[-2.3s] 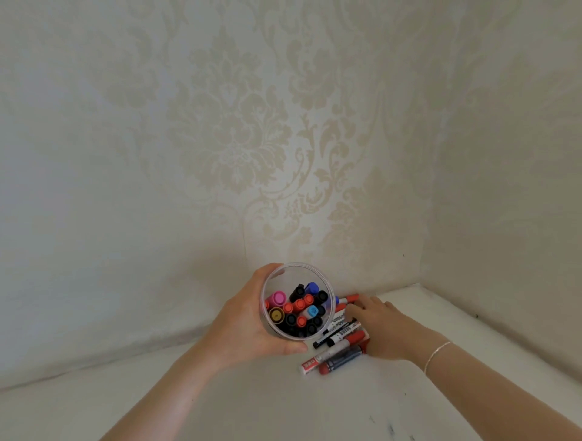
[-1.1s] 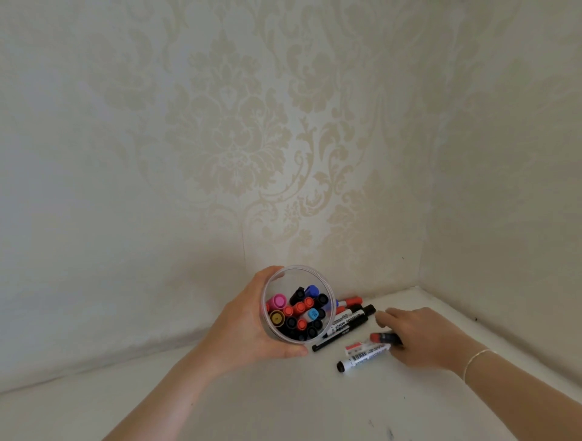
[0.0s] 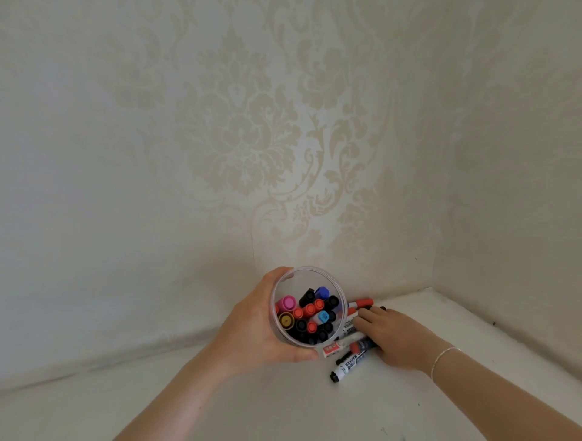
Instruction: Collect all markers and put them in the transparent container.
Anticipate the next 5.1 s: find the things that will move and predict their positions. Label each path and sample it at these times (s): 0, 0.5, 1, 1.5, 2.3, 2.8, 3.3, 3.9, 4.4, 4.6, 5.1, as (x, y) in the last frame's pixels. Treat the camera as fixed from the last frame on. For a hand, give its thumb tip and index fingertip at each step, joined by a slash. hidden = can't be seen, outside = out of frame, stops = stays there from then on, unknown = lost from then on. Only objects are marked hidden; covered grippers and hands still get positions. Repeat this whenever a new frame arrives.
bunch of black and red markers: (352, 353) (371, 352) (343, 256) (319, 290) (300, 273) (286, 287) (288, 288) (291, 289) (289, 288) (284, 289) (291, 291)
dark gray marker with red cap: (364, 346) (381, 341) (396, 259) (347, 271) (303, 292) (305, 301) (300, 294) (336, 249) (312, 276) (306, 274) (304, 285)
right hand: (366, 335)/(353, 327) (390, 337)/(379, 331) (381, 289)/(379, 285) (354, 295)/(343, 279) (279, 289)/(295, 264) (296, 304)/(286, 290) (282, 294)/(287, 290) (340, 257)/(336, 250) (299, 273)/(289, 273) (297, 273)/(294, 266) (299, 312)/(300, 296)

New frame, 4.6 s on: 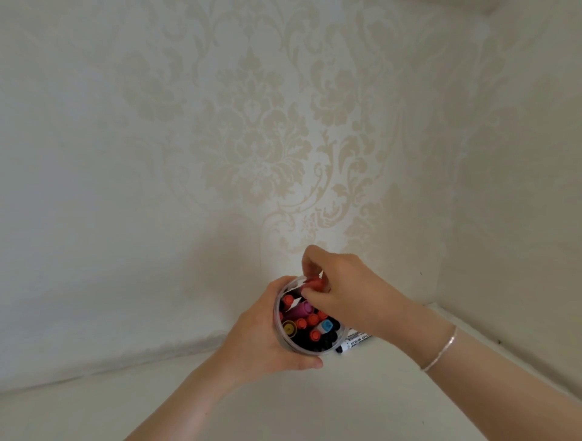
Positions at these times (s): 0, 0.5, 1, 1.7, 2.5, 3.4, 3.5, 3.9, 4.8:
transparent plastic container: (310, 317) (316, 323) (308, 318) (317, 319) stops
dark gray marker with red cap: (314, 286) (312, 296) (310, 307) hidden hidden hidden hidden hidden hidden
white marker with red cap: (366, 317) (366, 317) (366, 317) (366, 317) (367, 322) (378, 325) (379, 323) (388, 321) (395, 240)
white marker with black cap: (363, 327) (363, 327) (363, 327) (363, 327) (366, 334) (375, 333) (377, 330) (386, 328) (378, 260)
white whiteboard marker with black cap: (356, 340) (356, 340) (356, 340) (356, 340) (356, 340) (379, 339) (377, 338) (375, 335) (357, 274)
right hand: (305, 284)/(302, 277) (305, 323)/(306, 307) (322, 289)/(296, 282) (399, 334)/(365, 306) (380, 341)/(366, 324) (391, 352)/(393, 339) (395, 349)/(391, 339) (380, 320)/(377, 328) (370, 253)/(369, 241)

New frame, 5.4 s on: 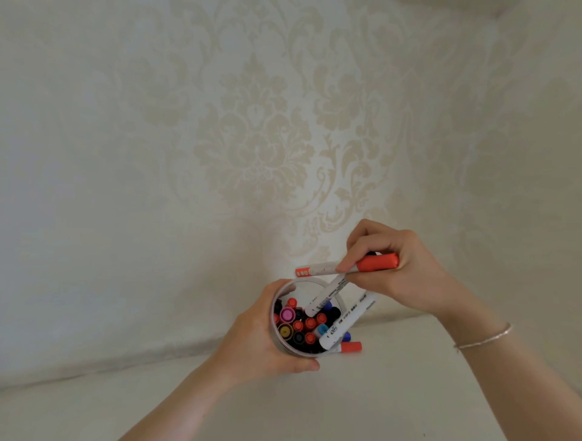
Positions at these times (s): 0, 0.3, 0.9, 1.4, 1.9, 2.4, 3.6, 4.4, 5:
transparent plastic container: (307, 318) (307, 315) (308, 316) (311, 315) (310, 318) (313, 320) (321, 333) (322, 325) (311, 319)
white marker with red cap: (347, 266) (345, 266) (329, 259) (362, 236) (308, 286) (309, 297) hidden hidden hidden
white marker with black cap: (332, 291) (325, 287) (315, 294) (307, 296) hidden hidden hidden hidden hidden
white whiteboard marker with black cap: (348, 320) (343, 320) (321, 323) (364, 338) (362, 371) (369, 365) hidden hidden hidden
left hand: (319, 373)/(301, 283) (319, 369)/(300, 280) (321, 369)/(303, 281) (322, 370)/(303, 281) (325, 368)/(305, 280) (329, 370)/(308, 279) (337, 381)/(323, 287) (337, 381)/(319, 283) (325, 374)/(304, 283)
right hand: (345, 279)/(340, 273) (338, 277)/(334, 264) (317, 263)/(314, 250) (345, 237)/(357, 241) (295, 290)/(295, 284) (285, 292)/(310, 290) (288, 259)/(297, 276) (324, 320)/(311, 301) (308, 309)/(296, 299)

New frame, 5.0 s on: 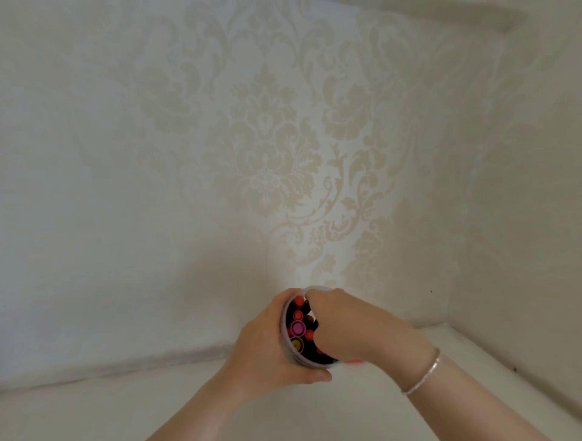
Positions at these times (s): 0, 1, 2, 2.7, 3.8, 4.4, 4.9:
transparent plastic container: (316, 329) (315, 335) (318, 341) (318, 337) stops
white marker with red cap: (352, 361) (352, 361) (352, 361) hidden (346, 263) (374, 290) (323, 301)
white and gold marker with blue cap: hidden hidden hidden hidden (339, 272) (369, 314) (347, 328)
left hand: (330, 386)/(310, 292) (332, 393)/(306, 292) (331, 401)/(310, 299) (328, 396)/(308, 300) (334, 394)/(310, 298) stops
right hand: (314, 319)/(301, 308) (303, 317)/(310, 308) (316, 307)/(302, 304) (353, 365)/(330, 342) (366, 274)/(341, 255) (387, 286)/(367, 293) (356, 295)/(336, 308)

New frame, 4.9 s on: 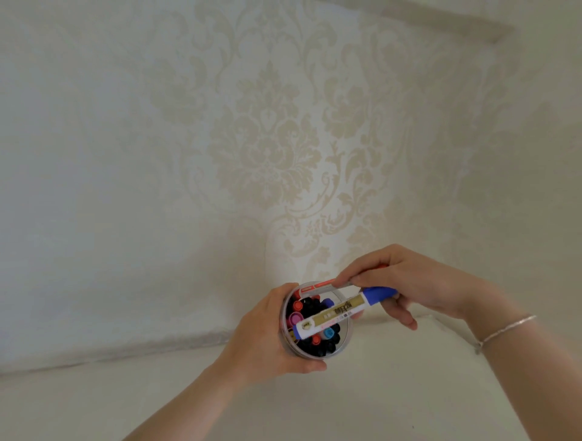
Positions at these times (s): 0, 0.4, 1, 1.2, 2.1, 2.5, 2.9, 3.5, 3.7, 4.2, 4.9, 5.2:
white marker with red cap: (323, 286) (322, 289) (336, 294) (333, 289) (319, 294) (316, 294) (310, 290) (306, 288) hidden hidden hidden hidden
white and gold marker with blue cap: (343, 311) (340, 335) (321, 354) (327, 339) (344, 352) (351, 362) (352, 302) (320, 274) (326, 272) (327, 286) (326, 278) (331, 278)
left hand: (326, 371)/(304, 285) (330, 369)/(306, 285) (333, 368)/(307, 284) (330, 370)/(305, 283) (331, 368)/(310, 286) (330, 367)/(308, 284) (329, 367)/(307, 284) (324, 368)/(316, 271) (317, 363)/(316, 278) (309, 349)/(300, 293) (320, 358)/(318, 285) (314, 358)/(322, 283)
right hand: (352, 281)/(334, 292) (346, 284)/(323, 296) (323, 299)/(326, 286) (327, 289)/(333, 287) (318, 289)/(327, 292) (325, 282)/(323, 283) (319, 251)/(322, 258) (312, 280)/(302, 277) (319, 266)/(323, 262) (327, 284)/(325, 279) (325, 274)/(326, 274) (330, 271)/(332, 273)

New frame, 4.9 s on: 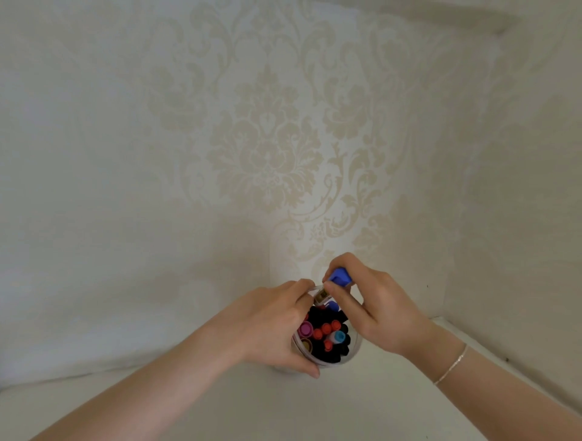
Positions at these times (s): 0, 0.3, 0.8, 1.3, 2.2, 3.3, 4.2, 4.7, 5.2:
transparent plastic container: (326, 327) (324, 327) (316, 326) (319, 324) (317, 317) (318, 325) (326, 328) (323, 325) (325, 331)
white marker with red cap: hidden hidden (313, 298) (317, 301) (323, 295) hidden (335, 305) (331, 303) (325, 310)
white and gold marker with blue cap: (331, 286) (336, 285) (338, 293) (329, 286) (329, 278) (315, 289) (318, 298) (317, 295) (314, 301)
left hand: (327, 368)/(324, 291) (321, 368)/(327, 289) (307, 360)/(308, 289) (318, 362)/(330, 308) (313, 351)/(305, 303) (325, 376)/(312, 285) (329, 378)/(323, 286) (325, 374)/(321, 284) (326, 382)/(324, 288)
right hand: (329, 281)/(330, 280) (335, 278)/(337, 279) (335, 277)/(339, 284) (333, 277)/(327, 275) (327, 270)/(327, 275) (308, 286)/(311, 281) (316, 292)/(313, 275) (332, 287)/(314, 291) (320, 294)/(316, 293)

